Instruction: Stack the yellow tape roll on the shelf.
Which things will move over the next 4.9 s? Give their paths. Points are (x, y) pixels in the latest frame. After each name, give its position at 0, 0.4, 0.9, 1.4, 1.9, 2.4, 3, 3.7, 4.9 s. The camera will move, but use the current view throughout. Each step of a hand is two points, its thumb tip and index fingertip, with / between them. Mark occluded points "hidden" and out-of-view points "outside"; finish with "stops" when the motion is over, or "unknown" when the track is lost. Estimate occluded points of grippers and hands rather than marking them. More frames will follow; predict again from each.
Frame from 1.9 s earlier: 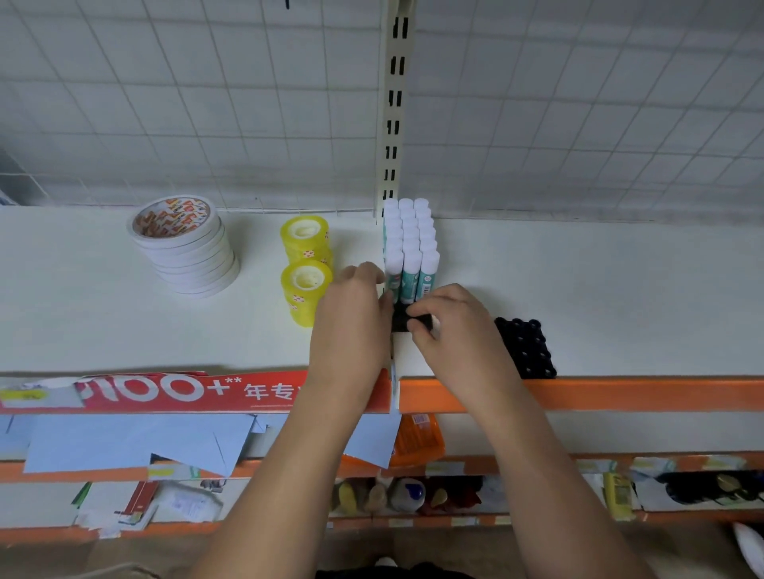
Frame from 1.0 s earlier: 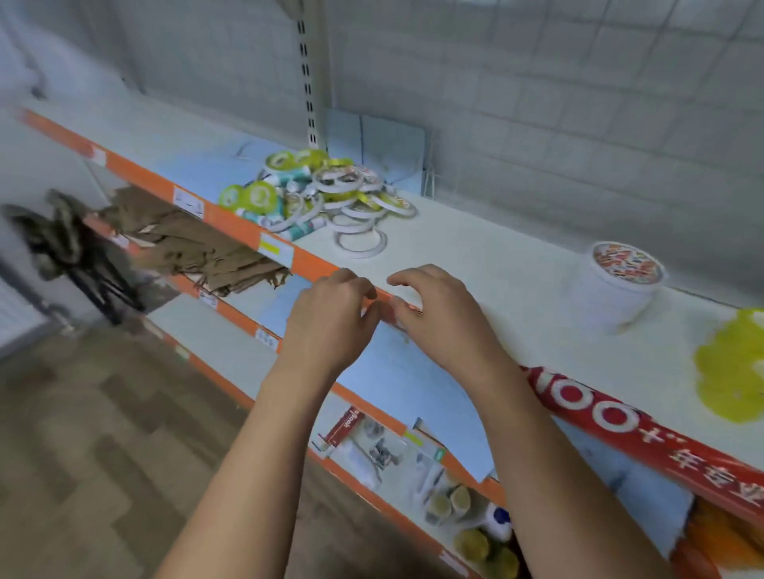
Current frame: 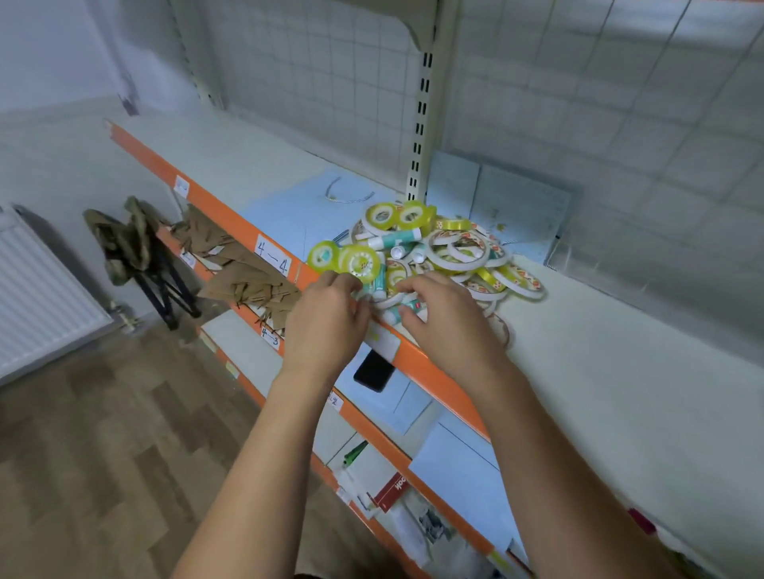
yellow tape roll: (359, 264) (355, 259) (382, 262) (453, 311) outside outside outside outside outside
yellow tape roll: hidden hidden (322, 244) (394, 273) outside outside outside outside outside
left hand: (362, 295)/(359, 284) (322, 259)/(327, 247) (352, 274)/(356, 243) (412, 300)/(433, 260) outside outside outside outside outside
right hand: (404, 306)/(397, 288) (339, 266)/(359, 234) (362, 271)/(382, 236) (430, 322)/(453, 280) outside outside outside outside outside

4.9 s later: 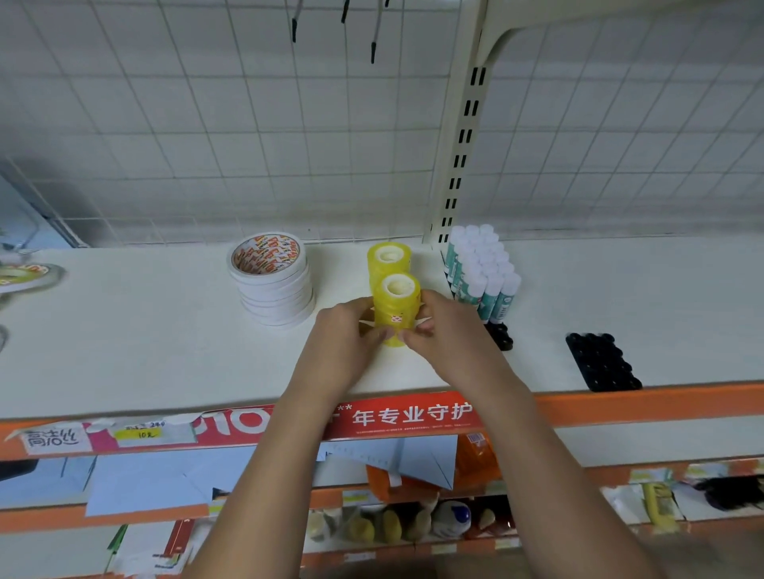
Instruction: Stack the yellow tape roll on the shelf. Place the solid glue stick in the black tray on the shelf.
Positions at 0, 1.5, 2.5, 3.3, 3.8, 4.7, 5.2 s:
teal and white glue stick: hidden outside outside outside (61, 487) (518, 407) (527, 331)
teal and white glue stick: hidden hidden outside outside (35, 446) (462, 377) (481, 361)
left hand: (389, 329)/(390, 311) outside outside outside (16, 459)/(33, 435) (460, 377)/(469, 363) (480, 363)/(486, 355)
right hand: (398, 330)/(404, 309) outside outside outside (91, 492)/(101, 459) (510, 411)/(510, 358) (524, 341)/(509, 301)

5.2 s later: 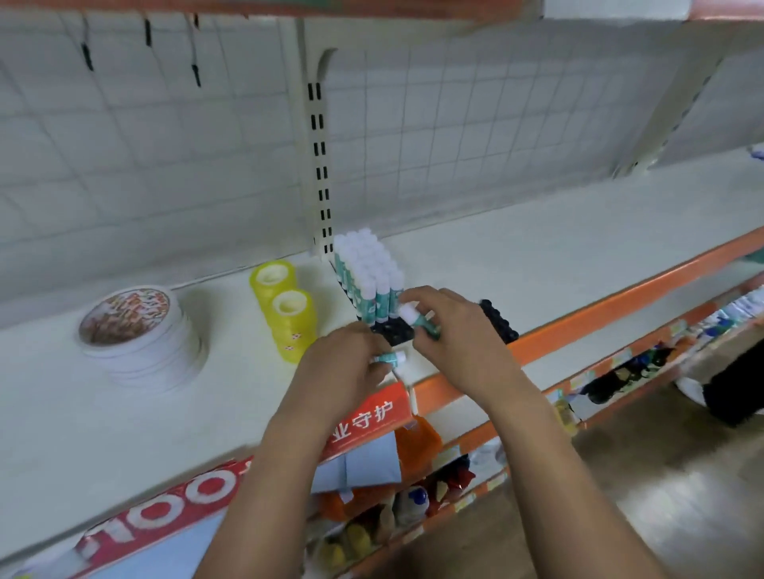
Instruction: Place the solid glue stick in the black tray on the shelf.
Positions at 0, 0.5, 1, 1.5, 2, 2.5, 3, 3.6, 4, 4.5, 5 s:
teal and white glue stick: (419, 320) (410, 290) (401, 293) (400, 295) (402, 301) stops
teal and white glue stick: (389, 358) (390, 358) (392, 358) (393, 359) (386, 350) (374, 320) (388, 309) stops
left hand: (389, 361)/(393, 351) (406, 342)/(411, 329) (407, 339)/(407, 329) (395, 349)/(387, 329) (370, 358)/(383, 334) (375, 307)/(366, 295) (387, 302)/(386, 287) (386, 314)/(373, 284) (194, 405)/(198, 382) outside outside
right hand: (420, 330)/(398, 297) (411, 300)/(411, 273) (405, 308)/(406, 284) (405, 311)/(405, 283) (405, 359)/(389, 336) (410, 341)/(400, 323) (411, 332)/(400, 332) (411, 337)/(397, 327) (268, 395)/(246, 373) outside outside

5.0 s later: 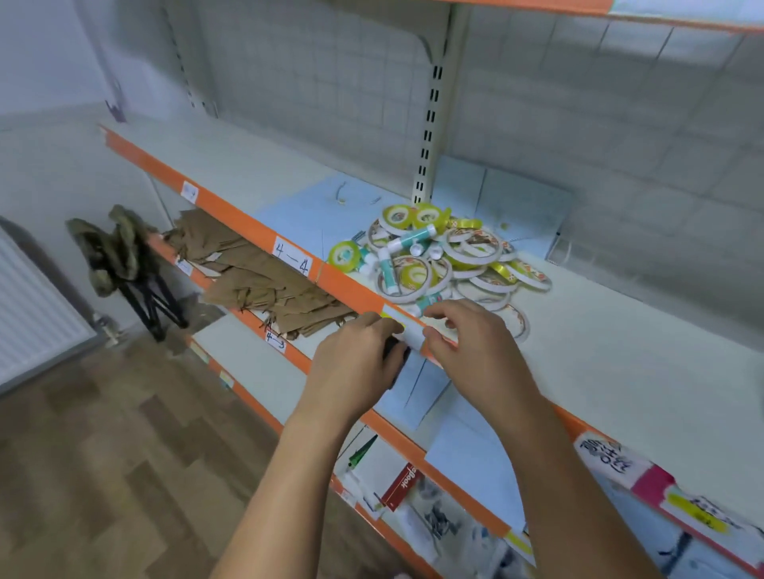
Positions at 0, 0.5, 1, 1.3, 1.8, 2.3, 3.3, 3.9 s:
teal and white glue stick: (412, 239) (400, 243) (412, 233) (432, 254) (579, 376) outside outside outside
teal and white glue stick: (388, 271) (387, 271) (393, 282) (403, 286) (540, 347) outside outside outside
left hand: (404, 339)/(402, 328) (368, 278)/(386, 267) (378, 276)/(393, 271) (393, 279)/(412, 273) (525, 347)/(547, 336) outside outside outside
right hand: (428, 326)/(424, 310) (408, 251)/(397, 233) (407, 237)/(408, 222) (424, 257)/(430, 238) (560, 376)/(573, 349) outside outside outside

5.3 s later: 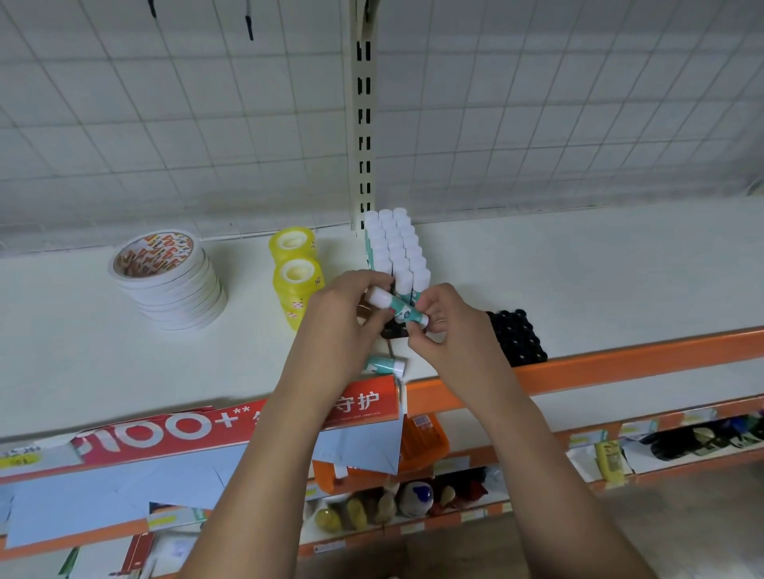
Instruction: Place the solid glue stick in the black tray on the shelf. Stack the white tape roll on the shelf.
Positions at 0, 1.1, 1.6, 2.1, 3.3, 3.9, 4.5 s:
teal and white glue stick: (398, 307) (384, 293) (384, 294) (384, 294) (384, 294) (384, 294) hidden
teal and white glue stick: (384, 365) (384, 365) (384, 365) (391, 346) (421, 295) stops
left hand: (388, 309)/(391, 278) (384, 294)/(379, 277) (355, 341)/(373, 321) (371, 343)/(385, 331) (401, 332)/(413, 330) (405, 335)/(411, 335) (283, 352)/(287, 346)
right hand: (408, 328)/(415, 311) (406, 336)/(397, 328) (401, 337)/(393, 320) (391, 353)/(387, 336) (422, 311)/(427, 296) (417, 324)/(431, 316) (308, 324)/(308, 316)

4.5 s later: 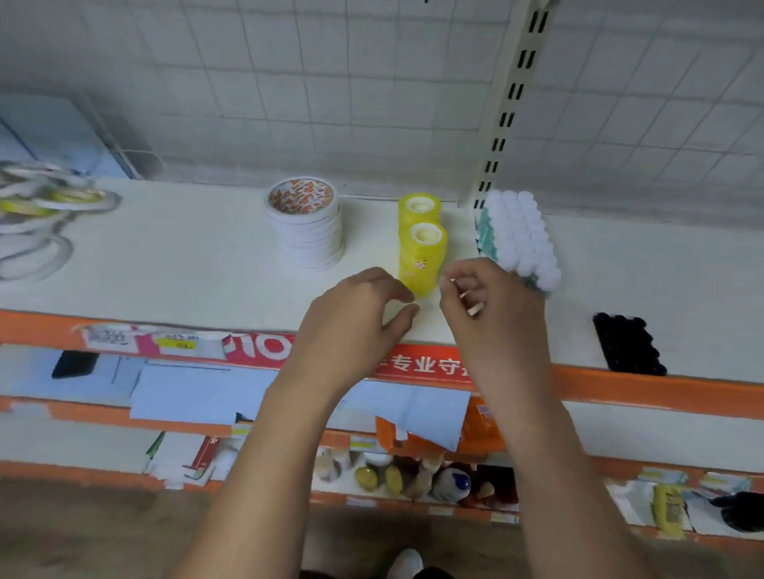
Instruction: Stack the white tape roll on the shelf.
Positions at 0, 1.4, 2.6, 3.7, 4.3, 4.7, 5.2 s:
white tape roll: hidden outside outside (123, 217) (214, 175) (292, 177) (296, 186)
white tape roll: hidden outside outside (180, 237) (287, 189) (315, 206) (294, 202)
left hand: (416, 302)/(415, 298) outside outside (131, 238)/(144, 205) (231, 189)/(228, 161) (305, 196)/(306, 155) (290, 224)/(290, 191)
right hand: (446, 281)/(444, 274) outside outside (144, 251)/(190, 212) (260, 210)/(287, 167) (297, 234)/(339, 191) (290, 227)/(317, 204)

